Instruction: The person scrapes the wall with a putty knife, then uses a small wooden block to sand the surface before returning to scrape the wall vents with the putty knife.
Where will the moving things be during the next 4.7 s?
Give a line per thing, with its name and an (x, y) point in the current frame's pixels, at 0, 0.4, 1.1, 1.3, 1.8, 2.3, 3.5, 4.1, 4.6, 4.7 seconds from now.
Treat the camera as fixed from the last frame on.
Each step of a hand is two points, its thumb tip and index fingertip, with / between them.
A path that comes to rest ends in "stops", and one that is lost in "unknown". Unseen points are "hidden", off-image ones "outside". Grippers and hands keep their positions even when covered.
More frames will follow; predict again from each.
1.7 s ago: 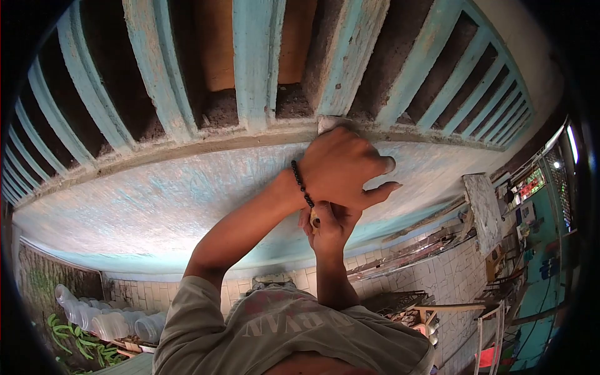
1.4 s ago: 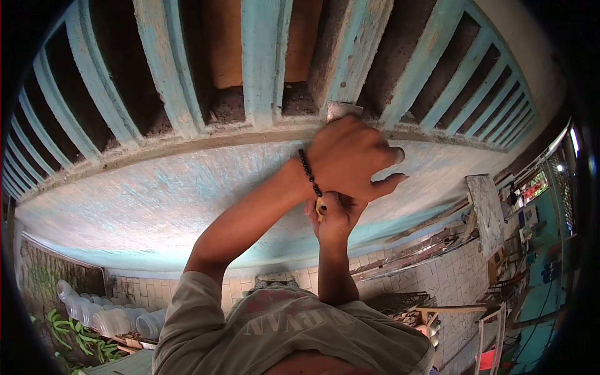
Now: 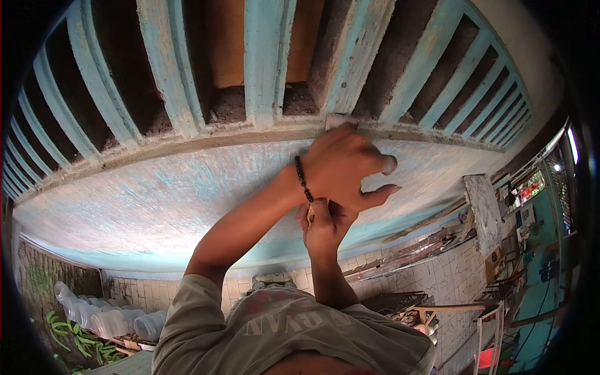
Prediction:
putty knife with wooden handle: (338, 121) (338, 120) (338, 117) (336, 122) (337, 122) (342, 110) (341, 110) (346, 100) (350, 95) (354, 86)
left hand: (386, 193)/(373, 175) (385, 194)/(376, 174) (387, 189)/(375, 169) (385, 197)/(372, 177) (384, 195)/(373, 174) (388, 186)/(376, 165) (385, 187)/(375, 165) (397, 182)/(391, 158) (399, 172)/(392, 150) (404, 165)/(397, 143)
right hand: (315, 192)/(319, 191) (311, 193)/(313, 193) (315, 187)/(311, 186) (311, 195)/(307, 193) (308, 193)/(315, 191) (318, 183)/(312, 182) (320, 179)/(311, 178) (323, 176)/(329, 169) (329, 168)/(328, 166) (332, 161)/(328, 159)

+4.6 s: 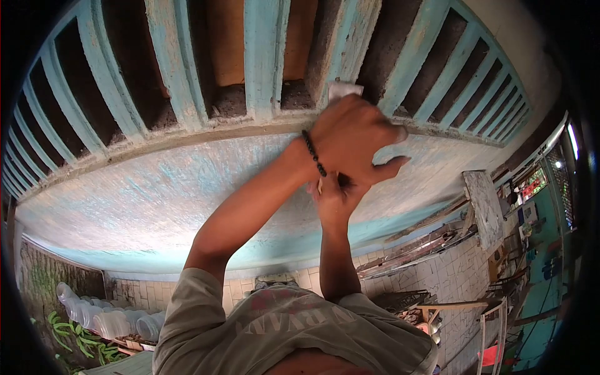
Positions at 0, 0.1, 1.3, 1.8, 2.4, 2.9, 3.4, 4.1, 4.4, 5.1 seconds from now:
putty knife with wooden handle: (344, 89) (347, 80) (336, 102) (337, 103) (341, 95) (337, 102) (339, 101) (340, 100) (343, 86) (340, 96)
left hand: (393, 161)/(386, 140) (397, 154)/(390, 133) (384, 176)/(366, 155) (380, 177)/(366, 157) (388, 169)/(371, 148) (383, 175)/(374, 153) (384, 177)/(373, 155) (384, 178)/(374, 154) (394, 165)/(390, 143) (385, 172)/(384, 152)
right hand: (326, 159)/(324, 157) (328, 152)/(325, 150) (316, 170)/(310, 171) (314, 170)/(308, 172) (313, 166)/(313, 162) (310, 179)/(310, 175) (313, 175)/(318, 166) (305, 178)/(315, 164) (305, 168)/(314, 158) (302, 172)/(310, 163)

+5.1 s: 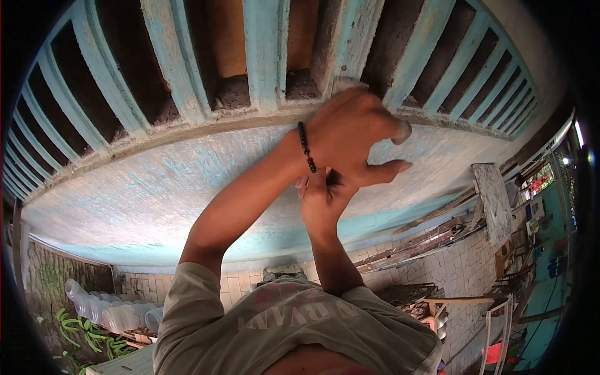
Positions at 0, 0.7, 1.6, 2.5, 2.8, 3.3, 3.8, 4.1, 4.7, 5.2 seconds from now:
putty knife with wooden handle: (347, 85) (342, 93) (346, 83) (352, 74) (353, 72) (353, 62) (360, 37) (356, 45) (361, 8) (359, 18)
left hand: (395, 164)/(393, 143) (388, 178)/(383, 149) (389, 175)/(384, 145) (398, 166)/(397, 137) (395, 166)/(394, 138) (406, 160)/(399, 129) (421, 136)/(417, 105) (407, 142)/(406, 114) (442, 117)/(413, 84) (436, 124)/(405, 93)
right hand: (309, 163)/(317, 154) (311, 165)/(308, 165) (314, 157)/(308, 161) (315, 159)/(321, 147) (313, 156)/(318, 147) (313, 149)/(320, 145) (317, 136)/(330, 122) (320, 130)/(320, 128) (327, 98)/(327, 96) (319, 106)/(320, 105)

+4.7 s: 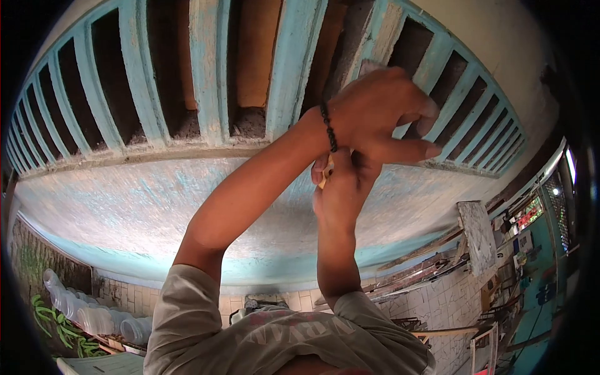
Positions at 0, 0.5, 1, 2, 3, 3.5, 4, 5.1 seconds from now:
putty knife with wooden handle: (371, 67) (368, 76) (377, 55) (386, 19) (388, 18) (390, 26) (398, 15) (392, 8)
left hand: (425, 160)/(404, 134) (419, 166)/(397, 140) (433, 146)/(412, 121) (455, 109)/(432, 86) (452, 111)/(432, 84) (464, 105)/(444, 85) (469, 99)/(441, 80) (464, 85)/(440, 64)
right hand: (334, 140)/(335, 139) (327, 146)/(328, 146) (339, 125)/(342, 122) (349, 84)/(361, 82) (348, 89)/(356, 83) (378, 108)/(377, 103) (380, 95)/(380, 91) (383, 85)/(385, 86)

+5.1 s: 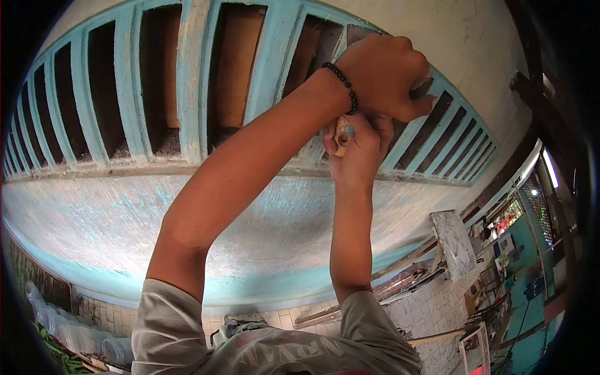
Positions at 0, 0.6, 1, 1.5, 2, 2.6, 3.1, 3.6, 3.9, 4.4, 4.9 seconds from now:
putty knife with wooden handle: (359, 34) (348, 57) (357, 54) (354, 54) (347, 71) (345, 61) (350, 61) (339, 81) (348, 72) (345, 85) (338, 99)
left hand: (425, 100)/(403, 83) (415, 123)/(396, 109) (421, 125)/(403, 110) (421, 117)/(400, 104) (410, 131)/(391, 119) (409, 125)/(389, 111) (413, 129)/(394, 116) (399, 140)/(382, 127) (410, 136)/(390, 126) (400, 150)/(381, 139) (387, 161)/(374, 151)
right hand: (348, 106)/(350, 107) (338, 130)/(337, 128) (338, 124)/(339, 122) (343, 127)/(343, 124) (331, 143)/(334, 138) (328, 135)/(335, 128) (330, 134)/(337, 129) (323, 151)/(329, 146) (327, 143)/(335, 137) (319, 153)/(327, 148) (310, 165)/(313, 162)

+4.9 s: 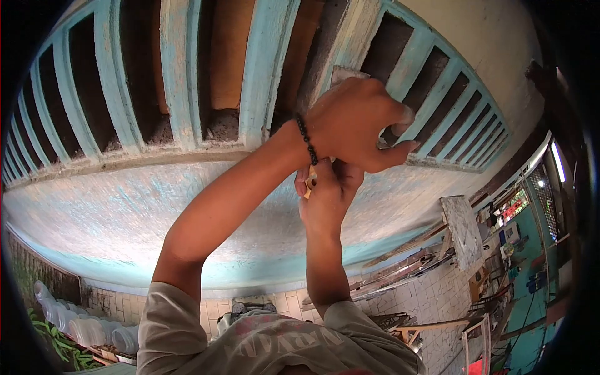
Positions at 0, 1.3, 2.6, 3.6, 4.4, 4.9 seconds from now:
putty knife with wooden handle: (346, 74) (330, 90) (326, 115) (336, 102) (325, 114) (338, 98)
left hand: (402, 146)/(387, 134) (398, 159)/(379, 145) (374, 178)/(365, 162) (383, 172)/(369, 158) (372, 179)/(363, 163) (383, 164)/(373, 150)
right hand: (315, 150)/(319, 146) (316, 167)/(322, 159) (301, 185)/(310, 177) (303, 177)/(307, 176) (293, 187)/(301, 177) (308, 172)/(308, 170)

